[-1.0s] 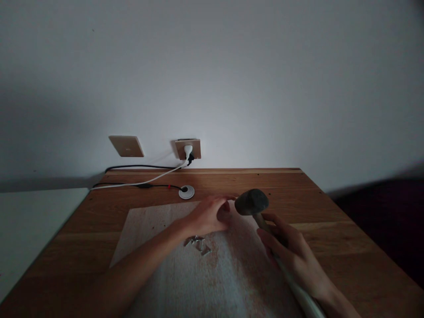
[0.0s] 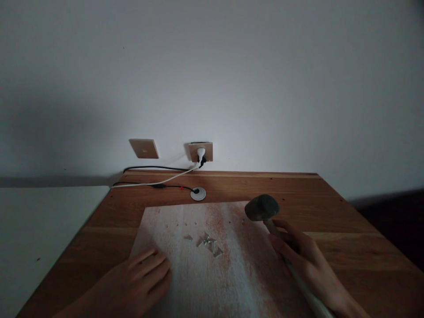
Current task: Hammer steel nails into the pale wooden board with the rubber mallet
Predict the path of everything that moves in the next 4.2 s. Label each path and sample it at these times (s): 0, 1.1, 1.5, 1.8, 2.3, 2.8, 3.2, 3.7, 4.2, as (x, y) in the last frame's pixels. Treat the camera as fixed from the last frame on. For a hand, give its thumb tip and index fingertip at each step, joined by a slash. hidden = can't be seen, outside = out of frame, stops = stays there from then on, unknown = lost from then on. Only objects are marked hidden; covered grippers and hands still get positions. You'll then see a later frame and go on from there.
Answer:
left hand: (166, 278)/(170, 279) (225, 218)/(228, 224) (226, 219)/(228, 225) (226, 218)/(228, 224) (225, 217)/(227, 223) (226, 218)/(227, 224) (225, 218)/(227, 224) (224, 216)/(226, 222) (225, 219)/(228, 225)

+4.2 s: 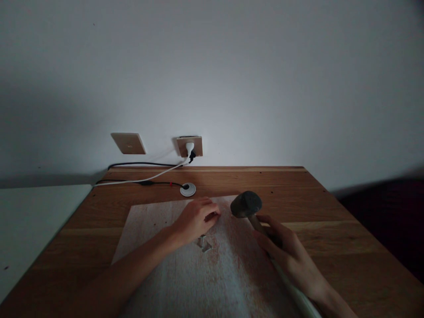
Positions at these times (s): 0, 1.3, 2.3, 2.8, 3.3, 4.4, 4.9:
black rubber mallet: (256, 224) (241, 226) (250, 221) (241, 228) stops
left hand: (215, 215)/(217, 220) (213, 219)/(225, 201) stops
right hand: (253, 230)/(248, 224) (238, 232)/(230, 225) (244, 227)/(239, 218) (238, 235)/(233, 225) stops

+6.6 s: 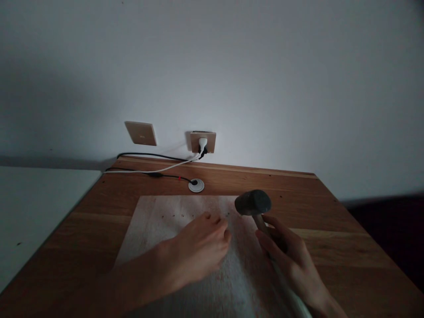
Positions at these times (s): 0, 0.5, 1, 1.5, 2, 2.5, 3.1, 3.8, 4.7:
black rubber mallet: (262, 224) (261, 224) (260, 225) (261, 226) (261, 225) (254, 221) (239, 222) (235, 225) (235, 229)
steel nail: hidden (227, 246) (218, 209) (218, 212) (219, 213) (218, 214) (215, 213) stops
left hand: (219, 250)/(216, 246) (222, 247)/(221, 246) (215, 211)/(217, 212) (214, 214)/(218, 214) (213, 215)/(212, 218) (213, 218)/(218, 212) (211, 216)/(222, 203) stops
right hand: (257, 229)/(252, 220) (257, 231)/(252, 221) (257, 230)/(252, 219) (257, 231)/(252, 218) (257, 230)/(252, 219) (249, 223)/(245, 219) (232, 224)/(232, 220) (231, 231)/(229, 226) (231, 236)/(229, 227)

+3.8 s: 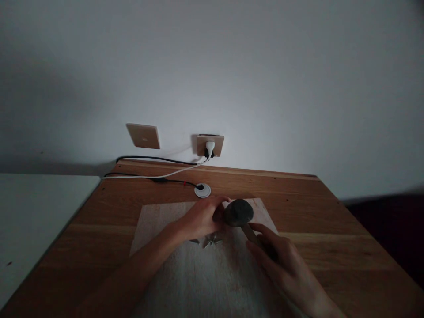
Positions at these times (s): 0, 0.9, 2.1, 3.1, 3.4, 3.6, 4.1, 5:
black rubber mallet: (250, 233) (249, 236) (250, 238) (257, 232) (257, 232) (265, 228) (269, 228) (270, 227)
steel nail: (225, 221) (224, 221) (223, 222) (226, 221) (228, 222) (240, 220) stops
left hand: (224, 223)/(234, 206) (224, 223)/(235, 209) (218, 223)/(235, 209) (222, 223)/(233, 209) (223, 226)/(231, 208) (231, 227)/(228, 220) (236, 243)/(235, 248) (209, 219)/(211, 221)
right hand: (247, 240)/(241, 233) (248, 246)/(240, 233) (248, 247)/(239, 235) (254, 239)/(245, 229) (255, 240)/(247, 230) (261, 235)/(254, 226) (264, 233)/(260, 231) (267, 232)/(258, 223)

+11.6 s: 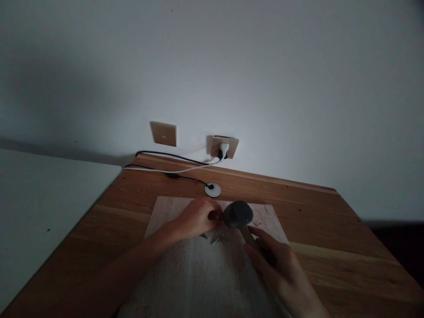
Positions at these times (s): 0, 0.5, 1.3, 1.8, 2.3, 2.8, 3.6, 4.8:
black rubber mallet: (248, 236) (247, 236) (248, 237) (265, 231) (269, 231) stops
steel nail: (221, 219) (221, 219) (221, 220) (234, 222) stops
left hand: (215, 221)/(220, 224) (213, 221)/(219, 225) (215, 222)/(221, 225) (224, 232)/(221, 230) (224, 241)/(223, 247) (199, 214)/(203, 217) (205, 217)/(207, 225) (207, 220)/(213, 227)
right hand: (244, 243)/(238, 235) (243, 244)/(237, 235) (245, 245)/(239, 236) (261, 237)/(255, 229) (266, 237)/(260, 228) (266, 236)/(260, 228) (266, 236)/(261, 230) (264, 238)/(258, 231)

